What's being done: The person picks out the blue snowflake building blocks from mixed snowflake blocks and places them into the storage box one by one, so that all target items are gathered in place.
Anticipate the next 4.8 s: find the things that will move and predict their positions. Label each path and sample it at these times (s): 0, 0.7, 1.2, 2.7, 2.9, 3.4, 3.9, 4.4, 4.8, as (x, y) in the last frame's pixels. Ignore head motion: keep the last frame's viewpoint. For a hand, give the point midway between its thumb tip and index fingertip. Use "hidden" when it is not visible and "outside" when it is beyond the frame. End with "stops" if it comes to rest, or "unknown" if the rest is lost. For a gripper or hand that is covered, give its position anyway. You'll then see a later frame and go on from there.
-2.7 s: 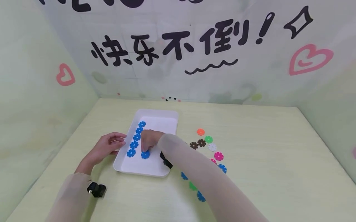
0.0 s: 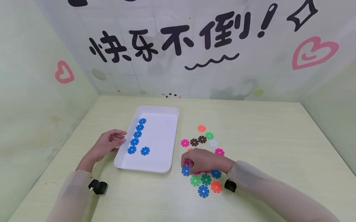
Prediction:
blue snowflake block: (186, 171) (187, 172) (173, 161) (150, 141) (149, 141) (148, 142) stops
right hand: (187, 173) (187, 174) (171, 162) (148, 139) (148, 139) (147, 138) (149, 129) (181, 140) (211, 158)

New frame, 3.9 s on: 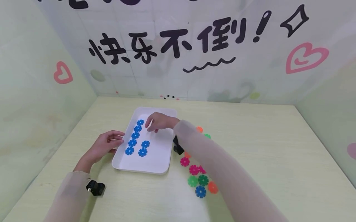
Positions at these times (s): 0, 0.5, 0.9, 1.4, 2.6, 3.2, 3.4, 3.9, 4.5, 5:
blue snowflake block: (220, 166) (220, 166) (220, 166) (219, 166) (220, 165) (183, 151) (165, 138) (141, 119) (142, 123) (148, 131)
right hand: (147, 130) (179, 141) (208, 158) (221, 168) (221, 165) (182, 151) (163, 137) (141, 117) (143, 121) (147, 128)

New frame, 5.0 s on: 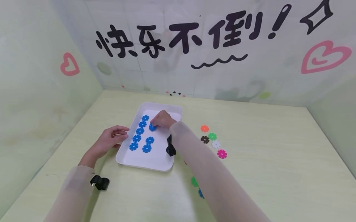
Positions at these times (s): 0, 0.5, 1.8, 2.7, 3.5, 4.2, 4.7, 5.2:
blue snowflake block: (218, 175) (218, 175) (218, 175) (218, 174) (218, 174) (221, 174) (215, 173) (191, 156)
right hand: (152, 124) (152, 129) (179, 142) (220, 176) (219, 177) (221, 177) (216, 172) (192, 154)

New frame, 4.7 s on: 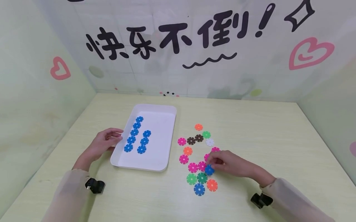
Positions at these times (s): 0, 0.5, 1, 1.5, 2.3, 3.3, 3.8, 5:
blue snowflake block: (209, 170) (185, 154) (152, 127) (143, 117) (150, 125) stops
right hand: (210, 169) (185, 152) (152, 123) (144, 113) (151, 122) (146, 119) (169, 150) (199, 195)

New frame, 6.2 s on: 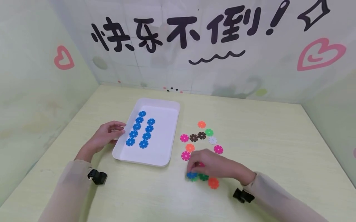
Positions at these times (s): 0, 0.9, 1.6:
blue snowflake block: (192, 175) (151, 106) (153, 114)
right hand: (190, 175) (152, 102) (155, 110)

